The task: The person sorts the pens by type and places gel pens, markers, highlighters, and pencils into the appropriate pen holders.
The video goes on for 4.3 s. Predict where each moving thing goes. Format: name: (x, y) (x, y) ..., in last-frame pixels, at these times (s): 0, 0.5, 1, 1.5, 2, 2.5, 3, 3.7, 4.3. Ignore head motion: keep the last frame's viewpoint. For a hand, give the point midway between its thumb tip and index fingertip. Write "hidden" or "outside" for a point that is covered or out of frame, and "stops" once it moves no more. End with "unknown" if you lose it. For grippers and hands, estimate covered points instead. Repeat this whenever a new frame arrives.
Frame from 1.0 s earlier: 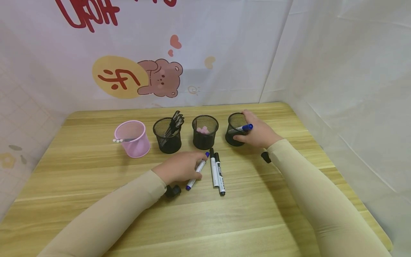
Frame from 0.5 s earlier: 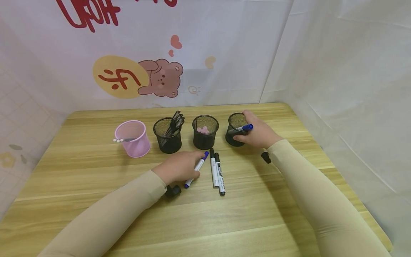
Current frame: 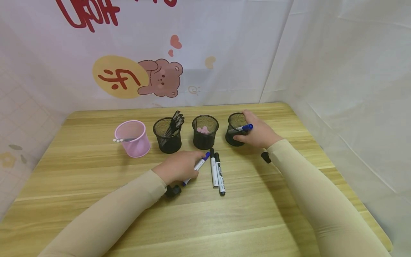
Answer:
white marker with blue cap: (198, 167) (200, 163) (204, 160) (207, 155) (212, 149) (218, 143) (225, 136) (232, 127) (239, 116)
left hand: (201, 164) (203, 162) (204, 161) (206, 159) (210, 153) (216, 148) (223, 140) (231, 132) (241, 118)

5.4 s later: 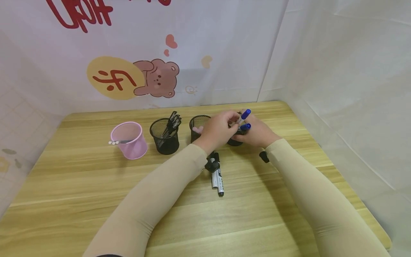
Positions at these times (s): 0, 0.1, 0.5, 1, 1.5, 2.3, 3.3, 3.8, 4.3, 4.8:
white marker with black cap: (214, 176) (214, 176) (214, 176) (214, 176) (214, 176) (214, 176) (214, 176) (214, 176) (211, 170) (207, 168)
left hand: (241, 121) (241, 121) (241, 121) (240, 123) (238, 128) (233, 145) (216, 163) (216, 167) (215, 167) (209, 166)

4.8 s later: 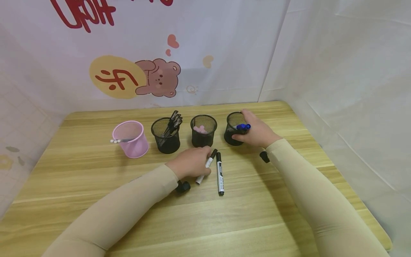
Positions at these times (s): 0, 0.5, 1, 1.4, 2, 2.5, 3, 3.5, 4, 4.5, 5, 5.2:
white marker with black cap: (207, 166) (208, 163) (209, 160) (211, 158) (212, 155) (213, 153) (217, 149) (223, 138) (228, 123) (233, 115) (234, 114) (236, 116)
left hand: (210, 165) (210, 163) (211, 160) (213, 158) (215, 156) (216, 153) (220, 148) (226, 136) (232, 120) (236, 110) (239, 109) (241, 111)

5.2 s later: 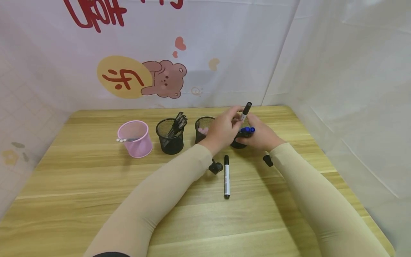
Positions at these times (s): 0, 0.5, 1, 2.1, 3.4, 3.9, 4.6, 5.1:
left hand: (246, 114) (245, 117) (246, 119) (238, 146) (232, 172) (230, 173) (228, 169) (231, 174)

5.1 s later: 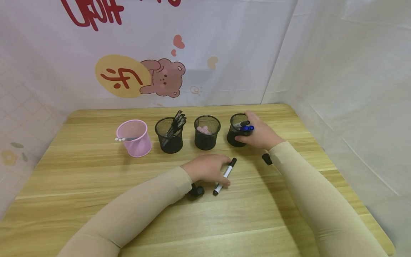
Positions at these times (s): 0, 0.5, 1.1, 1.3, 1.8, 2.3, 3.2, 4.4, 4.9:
white marker with black cap and black end: (225, 176) (224, 171) (227, 160) (228, 156) (229, 143) (235, 129) (243, 117) (245, 125) (245, 125)
left hand: (231, 172) (227, 171) (229, 160) (229, 157) (231, 143) (237, 128) (246, 114) (247, 119) (246, 124)
right hand: (240, 125) (240, 125) (241, 125) (240, 126) (240, 127) (238, 128) (234, 130) (240, 125) (241, 125)

